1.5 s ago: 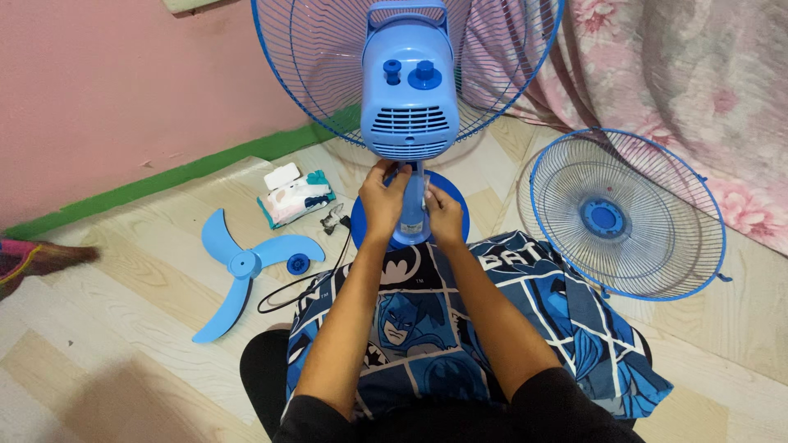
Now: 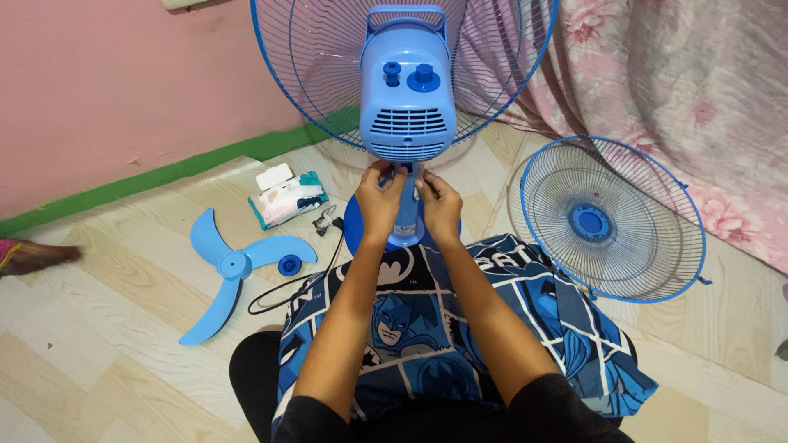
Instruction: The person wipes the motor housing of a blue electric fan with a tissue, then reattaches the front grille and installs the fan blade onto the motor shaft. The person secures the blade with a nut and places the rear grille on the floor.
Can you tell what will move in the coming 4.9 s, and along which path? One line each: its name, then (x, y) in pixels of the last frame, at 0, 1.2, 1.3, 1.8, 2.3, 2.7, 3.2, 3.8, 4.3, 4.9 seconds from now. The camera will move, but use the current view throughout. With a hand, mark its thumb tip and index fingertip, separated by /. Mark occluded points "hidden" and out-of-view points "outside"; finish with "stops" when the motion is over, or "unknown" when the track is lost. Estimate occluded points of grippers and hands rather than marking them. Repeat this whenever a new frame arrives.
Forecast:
crumpled white tissue: (419, 188) (417, 213) (418, 208) (416, 179) (419, 181) (425, 201) (423, 223) (419, 189) (416, 181) (423, 205)
right hand: (419, 183)/(422, 173) (417, 214)/(417, 203) (416, 207)/(417, 196) (419, 173)/(418, 165) (422, 174)/(415, 166) (423, 197)/(416, 191) (421, 224)/(418, 212) (420, 184)/(420, 171) (420, 168)/(416, 166) (421, 199)/(415, 192)

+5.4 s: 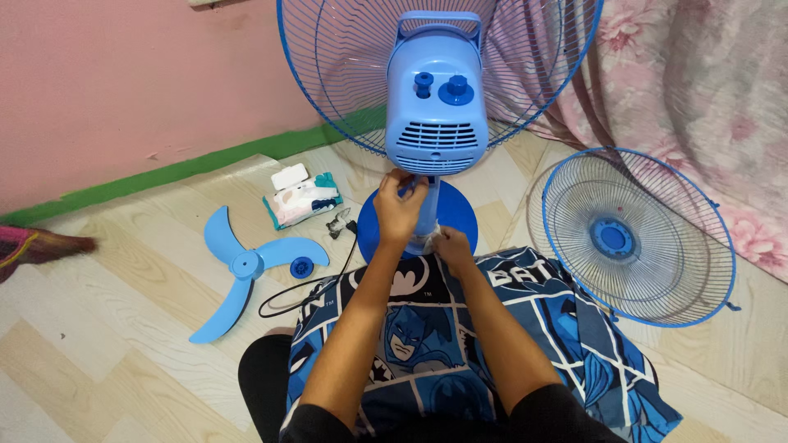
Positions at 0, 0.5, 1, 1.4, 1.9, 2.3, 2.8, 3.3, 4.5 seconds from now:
crumpled white tissue: (433, 236) (435, 208) (430, 195) (429, 190) (423, 190) (420, 191) (415, 200) (419, 188) (415, 190)
left hand: (425, 178)/(415, 170) (422, 175)/(409, 171) (422, 184)/(409, 172) (424, 188)/(424, 183) (420, 190)/(412, 180) (418, 193)/(410, 189) (416, 205)/(410, 201) (417, 171)/(411, 166) (406, 176)/(404, 172)
right hand: (434, 235)/(428, 235) (435, 204)/(437, 197) (434, 186)/(437, 177) (428, 184)/(436, 178) (440, 182)/(441, 176) (439, 182)/(444, 170) (431, 175)/(433, 164) stops

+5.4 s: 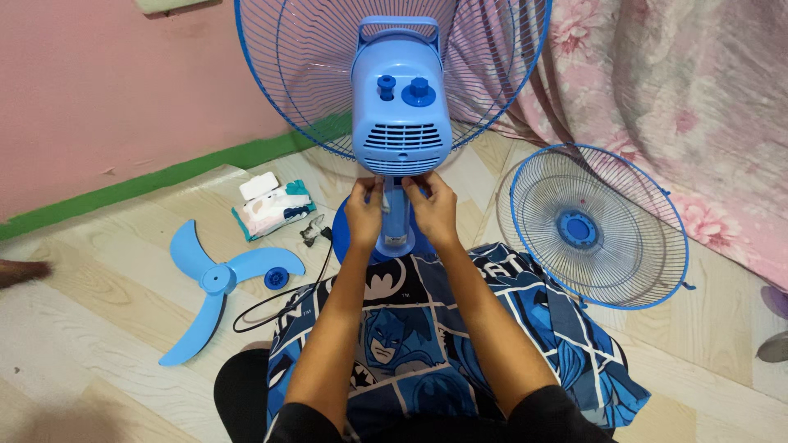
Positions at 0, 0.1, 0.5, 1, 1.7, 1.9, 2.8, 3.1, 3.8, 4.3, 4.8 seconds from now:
crumpled white tissue: (382, 202) (381, 206) (380, 212) (382, 213) (389, 202) (386, 204) (389, 208) (392, 200) (392, 195) (387, 210) (382, 223)
left hand: (380, 182)/(379, 183) (380, 190)/(377, 187) (378, 206)/(377, 206) (379, 208)/(376, 209) (386, 194)/(378, 194) (387, 200)/(378, 199) (386, 207)/(378, 207) (387, 188)/(380, 190) (386, 180)/(382, 180) (382, 203)/(379, 204) (379, 220)/(377, 221)

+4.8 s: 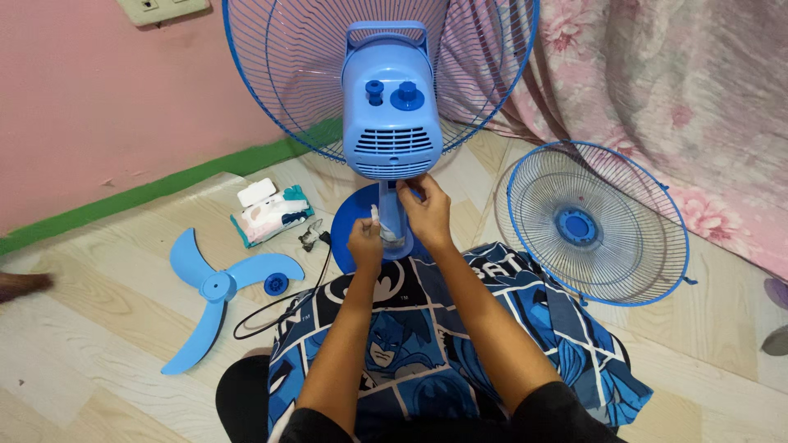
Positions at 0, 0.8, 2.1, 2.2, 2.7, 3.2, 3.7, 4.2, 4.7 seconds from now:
crumpled white tissue: (379, 224) (389, 202) (326, 227) (321, 229) (302, 236) (304, 238) (310, 249) (312, 241) (290, 261)
left hand: (376, 221)/(375, 222) (380, 192)/(379, 193) (327, 219)/(323, 218) (322, 222)/(318, 220) (303, 238)/(302, 237) (304, 242)/(302, 239) (309, 250)/(303, 244) (309, 238)/(308, 235) (343, 219)/(342, 216)
right hand: (400, 183)/(400, 176) (399, 182)/(402, 172) (332, 219)/(333, 212) (329, 221)/(329, 214) (312, 236)/(312, 231) (314, 240)/(314, 235) (318, 259)/(310, 242) (324, 248)/(322, 238) (349, 236)/(347, 226)

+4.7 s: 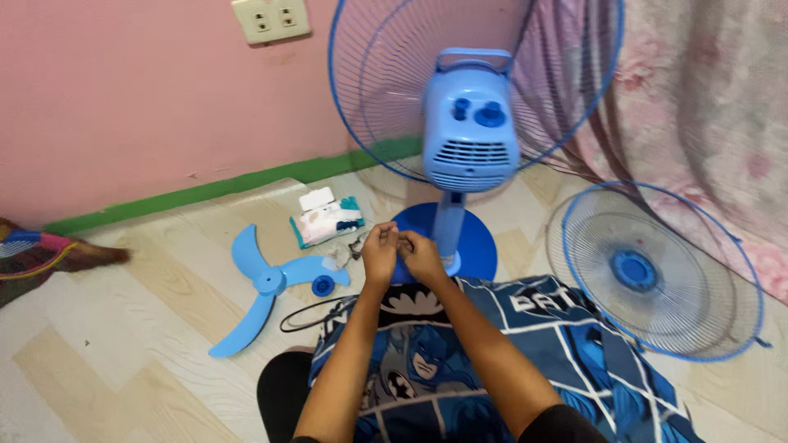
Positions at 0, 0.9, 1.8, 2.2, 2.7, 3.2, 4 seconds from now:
blue electric fan: (470, 138) (458, 139) (466, 137) (469, 131) (477, 125) stops
left hand: (394, 228)/(394, 224) (465, 215)/(427, 200) (465, 207)/(434, 195) (466, 203)/(440, 186) (468, 202)/(445, 183) (464, 202)/(440, 184) (462, 198)/(440, 178)
right hand: (398, 245)/(397, 235) (448, 240)/(459, 216) (441, 233)/(448, 197) (440, 229)/(450, 194) (440, 225)/(458, 191) (438, 227)/(452, 189) (447, 222)/(450, 180)

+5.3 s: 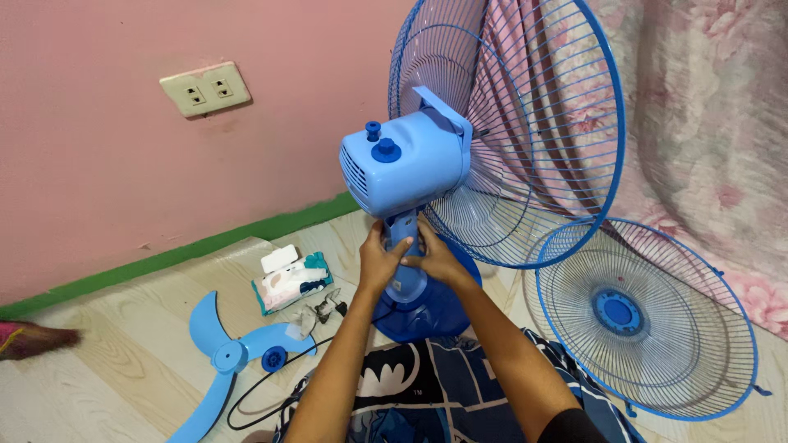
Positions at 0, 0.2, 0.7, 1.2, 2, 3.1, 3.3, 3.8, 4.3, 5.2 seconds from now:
blue electric fan: (411, 172) (411, 174) (412, 180) (413, 181) (405, 180) (400, 188) (400, 189) (398, 187) (402, 187) (413, 177)
right hand: (402, 264)/(408, 219) (402, 263)/(408, 218) (398, 262)/(416, 215) (392, 257)/(410, 223) (392, 250)/(418, 222) (422, 279)/(428, 249) (421, 279)/(426, 249) (422, 279)/(424, 253) (416, 277)/(421, 254) (413, 274)/(404, 265)

